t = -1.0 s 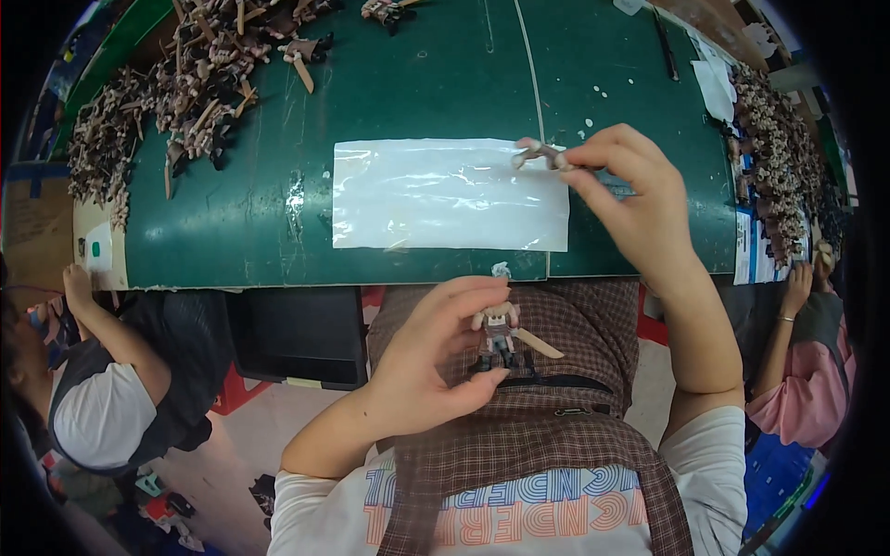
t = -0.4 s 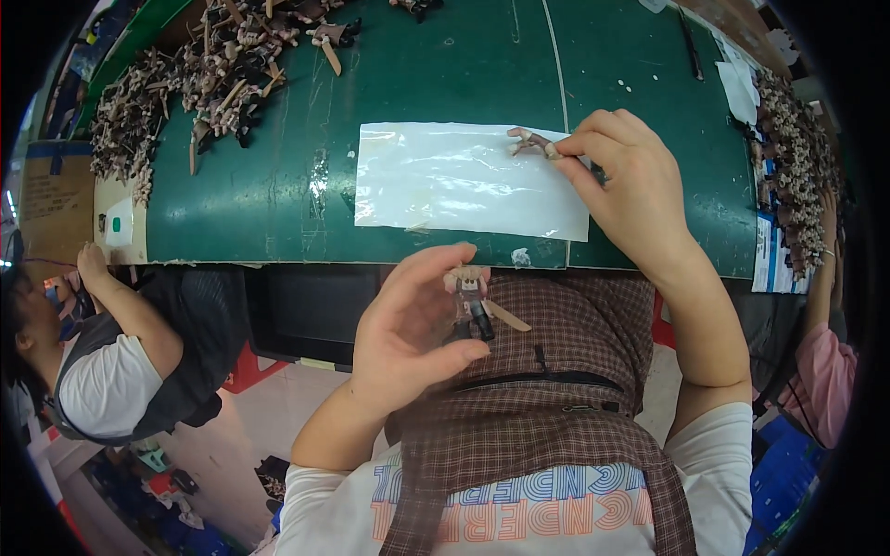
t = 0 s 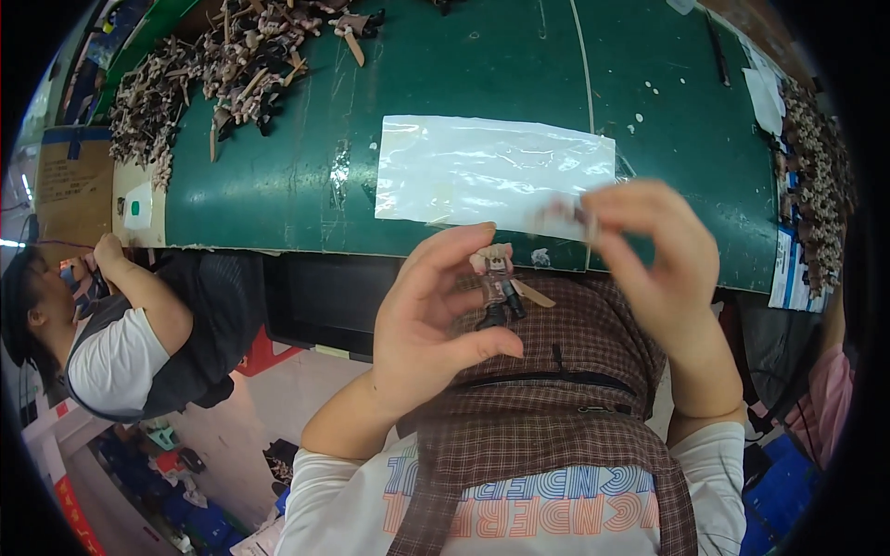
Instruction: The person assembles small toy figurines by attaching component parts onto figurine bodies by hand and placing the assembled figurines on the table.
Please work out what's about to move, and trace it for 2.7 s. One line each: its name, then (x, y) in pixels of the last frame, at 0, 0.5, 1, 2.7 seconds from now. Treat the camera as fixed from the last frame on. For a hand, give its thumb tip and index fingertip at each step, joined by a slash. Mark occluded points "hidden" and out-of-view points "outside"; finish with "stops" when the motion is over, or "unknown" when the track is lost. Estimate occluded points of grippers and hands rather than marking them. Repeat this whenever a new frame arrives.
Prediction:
toy figurine body with sword: (499, 285) (531, 293) (529, 310) hidden
small brown and beige figurine limb part: (567, 213) (557, 332) (546, 348) hidden
left hand: (517, 353)/(485, 229) (553, 390)/(525, 242) (495, 357)/(519, 261) (277, 211)/(222, 215)
right hand: (593, 232)/(596, 216) (584, 337)/(586, 319) (580, 358)/(579, 328) (700, 286)/(710, 239)

